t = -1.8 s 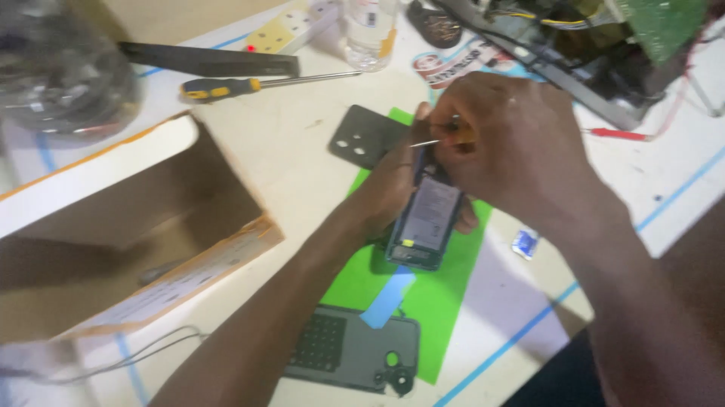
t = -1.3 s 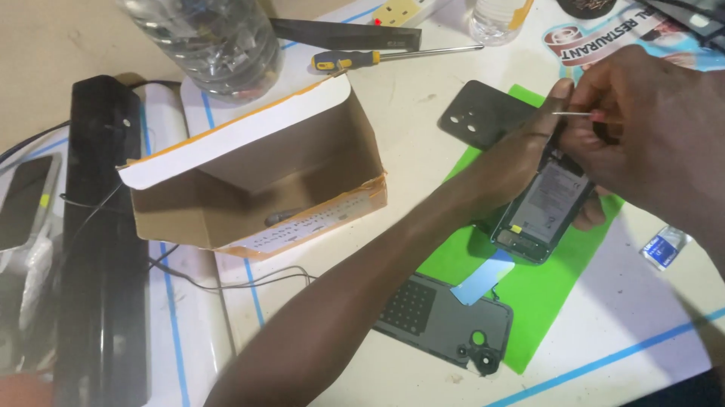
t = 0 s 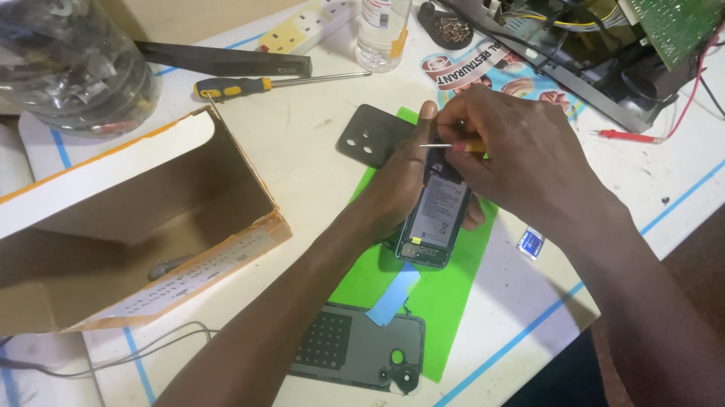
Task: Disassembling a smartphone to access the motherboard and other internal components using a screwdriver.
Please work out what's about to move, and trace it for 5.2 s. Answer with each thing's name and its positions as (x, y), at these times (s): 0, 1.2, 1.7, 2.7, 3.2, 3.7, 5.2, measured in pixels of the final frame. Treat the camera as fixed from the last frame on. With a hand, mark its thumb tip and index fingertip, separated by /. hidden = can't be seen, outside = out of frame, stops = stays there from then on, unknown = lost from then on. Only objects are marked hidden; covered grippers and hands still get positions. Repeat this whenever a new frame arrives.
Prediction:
opened smartphone with exposed battery: (441, 194) (442, 183) (442, 183) (442, 185) (414, 158) (412, 153) (428, 143)
small red, yellow and black precision screwdriver: (472, 147) (497, 154) (488, 159) (519, 153) (495, 266) hidden (451, 215)
left hand: (428, 104)/(488, 181) (440, 95)/(505, 110) (439, 99)/(501, 112) (428, 103)/(500, 116) (377, 85)/(458, 111) (368, 82)/(451, 102) (394, 84)/(477, 98)
right hand: (460, 147)/(459, 136) (484, 146)/(490, 139) (470, 147)/(477, 141) (511, 158)/(510, 146) (494, 270)/(470, 256) (457, 243)/(453, 241) (445, 220)/(441, 207)

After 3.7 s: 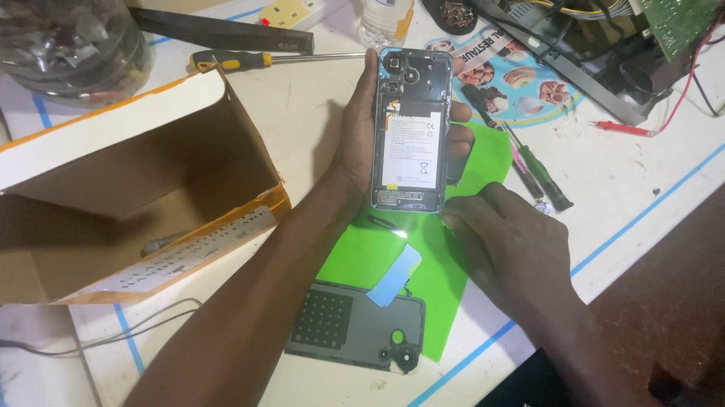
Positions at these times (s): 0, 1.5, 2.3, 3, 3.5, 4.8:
opened smartphone with exposed battery: (412, 130) (430, 118) (426, 115) (422, 117) (422, 117) (409, 108)
small red, yellow and black precision screwdriver: hidden (453, 188) (436, 193) (438, 181) (435, 177) (492, 206)
left hand: (370, 55)/(454, 78) (398, 56)/(480, 74) (400, 53)/(464, 101) (396, 53)/(453, 100) (397, 53)/(463, 123) (369, 49)/(443, 70)
right hand: (454, 221)/(451, 220) (447, 193)/(443, 181) (430, 197)/(421, 189) (440, 187)/(430, 179) (425, 206)/(437, 164) (475, 214)/(466, 181)

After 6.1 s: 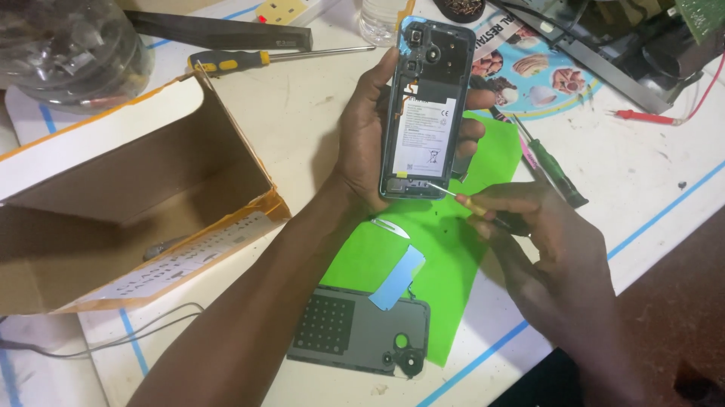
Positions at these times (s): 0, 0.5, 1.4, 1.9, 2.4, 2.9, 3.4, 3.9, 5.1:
small red, yellow and black precision screwdriver: (479, 208) (437, 218) (435, 200) (435, 193) (436, 194) (474, 205) (441, 202) (440, 201) (415, 224)
left hand: (392, 56)/(482, 75) (395, 55)/(476, 77) (403, 54)/(469, 80) (399, 54)/(462, 78) (398, 52)/(463, 84) (396, 53)/(465, 80) (397, 50)/(466, 84) (397, 51)/(466, 83) (396, 54)/(458, 80)
right hand: (478, 228)/(474, 200) (426, 226)/(440, 208) (427, 214)/(441, 182) (443, 202)/(442, 185) (426, 199)/(440, 188) (460, 209)/(469, 198) (429, 199)/(427, 191) (429, 201)/(423, 192) (430, 206)/(417, 214)

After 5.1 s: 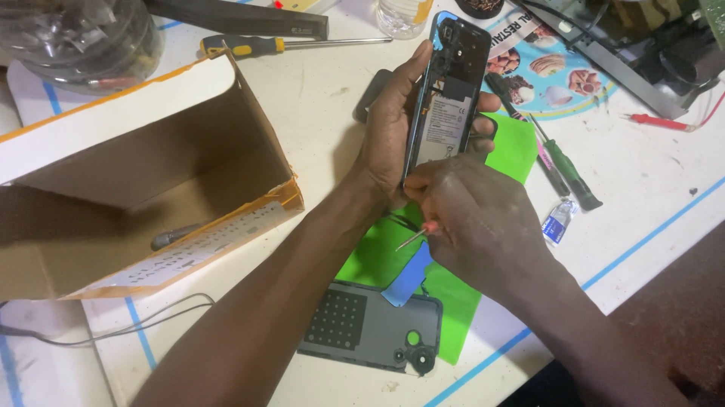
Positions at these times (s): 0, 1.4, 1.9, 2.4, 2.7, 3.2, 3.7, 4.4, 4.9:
small red, yellow and black precision screwdriver: (434, 225) (497, 193) (477, 198) (470, 196) (465, 191) (470, 186) stops
left hand: (423, 48)/(486, 78) (412, 40)/(503, 60) (408, 40)/(495, 62) (414, 40)/(494, 64) (418, 44)/(500, 85) (421, 43)/(487, 69) stops
right hand: (449, 206)/(437, 214) (495, 206)/(507, 178) (472, 203)/(473, 190) (465, 199)/(467, 186) (462, 209)/(461, 170) (459, 194)/(481, 176) (475, 189)/(461, 183) (480, 195)/(473, 178) (485, 174)/(472, 188)

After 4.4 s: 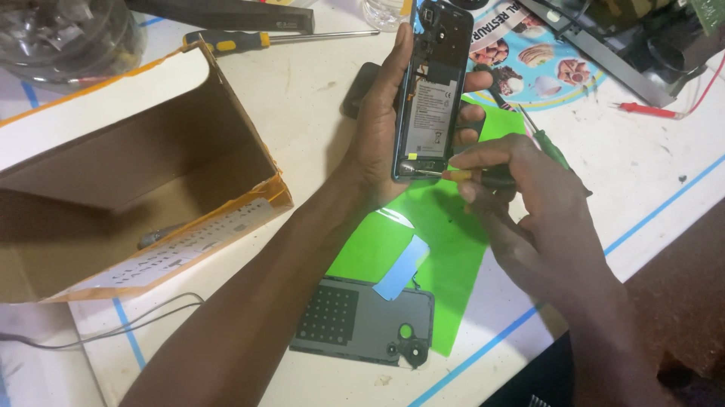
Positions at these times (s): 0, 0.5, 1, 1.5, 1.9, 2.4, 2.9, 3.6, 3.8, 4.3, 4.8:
small red, yellow and black precision screwdriver: (461, 175) (461, 179) (494, 198) (490, 213) (495, 199) (497, 201) (475, 190) (462, 193) (459, 185) (451, 190) (424, 237)
left hand: (399, 32)/(471, 59) (400, 34)/(474, 59) (402, 36)/(476, 57) (391, 34)/(494, 61) (392, 31)/(490, 54) (397, 30)/(491, 51) (405, 33)/(489, 58) (411, 38)/(485, 61) (411, 38)/(477, 66) (410, 37)/(489, 82) (407, 40)/(484, 62)
right hand: (467, 186)/(460, 169) (471, 165)/(460, 180) (483, 207)/(490, 198) (484, 213)/(476, 211) (483, 224)/(487, 204) (503, 226)/(476, 181) (472, 195)/(464, 179) (451, 195)/(442, 173) (458, 187)/(457, 179) (446, 202)/(451, 158) (401, 248)/(428, 240)

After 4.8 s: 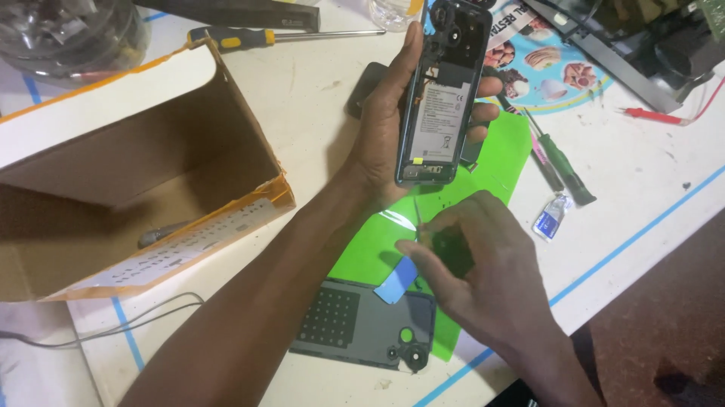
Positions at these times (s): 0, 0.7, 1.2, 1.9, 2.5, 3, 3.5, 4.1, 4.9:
small red, yellow and black precision screwdriver: (424, 236) (532, 189) (491, 188) (475, 191) (470, 183) (474, 178) (475, 179) (472, 176) (481, 182)
left hand: (411, 38)/(488, 61) (415, 28)/(505, 57) (418, 31)/(507, 57) (416, 29)/(504, 54) (420, 29)/(497, 54) (417, 33)/(490, 60) stops
right hand: (401, 247)/(429, 240) (511, 200)/(527, 179) (483, 185)/(481, 176) (466, 189)/(465, 180) (467, 179)/(469, 184) (477, 176)/(469, 171) (471, 179)/(477, 169) (480, 172)/(463, 168) (477, 177)/(484, 172)

